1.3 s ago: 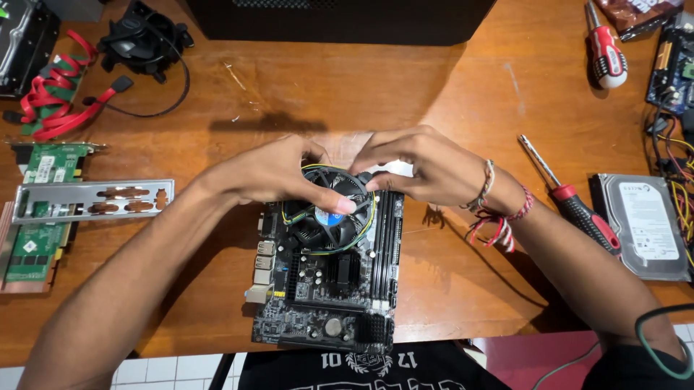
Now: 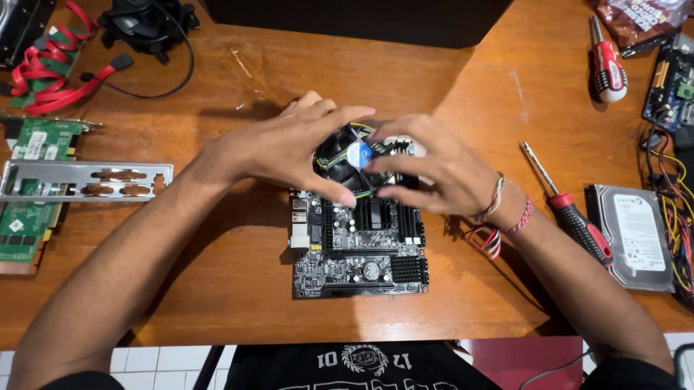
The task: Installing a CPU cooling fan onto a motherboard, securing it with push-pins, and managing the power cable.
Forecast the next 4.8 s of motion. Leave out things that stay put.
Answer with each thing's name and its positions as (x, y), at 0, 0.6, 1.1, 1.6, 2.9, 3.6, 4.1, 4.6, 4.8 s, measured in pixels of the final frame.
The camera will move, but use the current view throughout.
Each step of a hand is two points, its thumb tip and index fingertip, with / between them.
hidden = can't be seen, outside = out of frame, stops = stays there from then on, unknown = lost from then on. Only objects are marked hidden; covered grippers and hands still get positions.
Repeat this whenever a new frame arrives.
left hand: (350, 208)/(372, 112) (342, 207)/(381, 124) (342, 138)/(335, 98) (375, 164)/(329, 137) (383, 179)/(338, 145) (377, 189)/(332, 142) (300, 235)/(315, 123) (290, 238)/(304, 121) (292, 237)/(304, 121)
right hand: (380, 195)/(371, 169) (399, 161)/(391, 132) (394, 181)/(385, 127) (386, 191)/(387, 142) (391, 205)/(377, 139) (400, 155)/(395, 141) (414, 167)/(403, 152) (410, 164)/(393, 150) (414, 161)/(392, 142)

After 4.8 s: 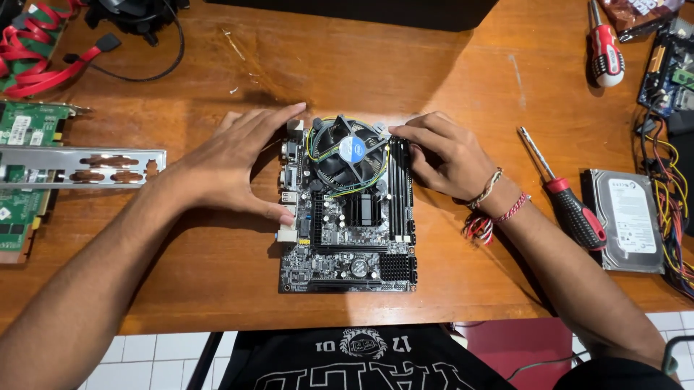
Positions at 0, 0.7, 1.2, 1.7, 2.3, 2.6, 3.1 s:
black motherboard: (348, 209) (340, 210) (334, 197) stops
CPU cooling fan with blue label: (351, 149) (341, 149) (334, 136) stops
left hand: (291, 225)/(302, 107) (277, 225)/(292, 118) (272, 213)/(280, 104) (274, 214)/(282, 103) (273, 215)/(279, 107) stops
right hand: (414, 148)/(392, 129) (414, 153)/(396, 134) (409, 146)/(390, 116) (400, 214)/(394, 208) (395, 227)/(396, 240) (409, 228)/(390, 236) (415, 241)/(397, 230)

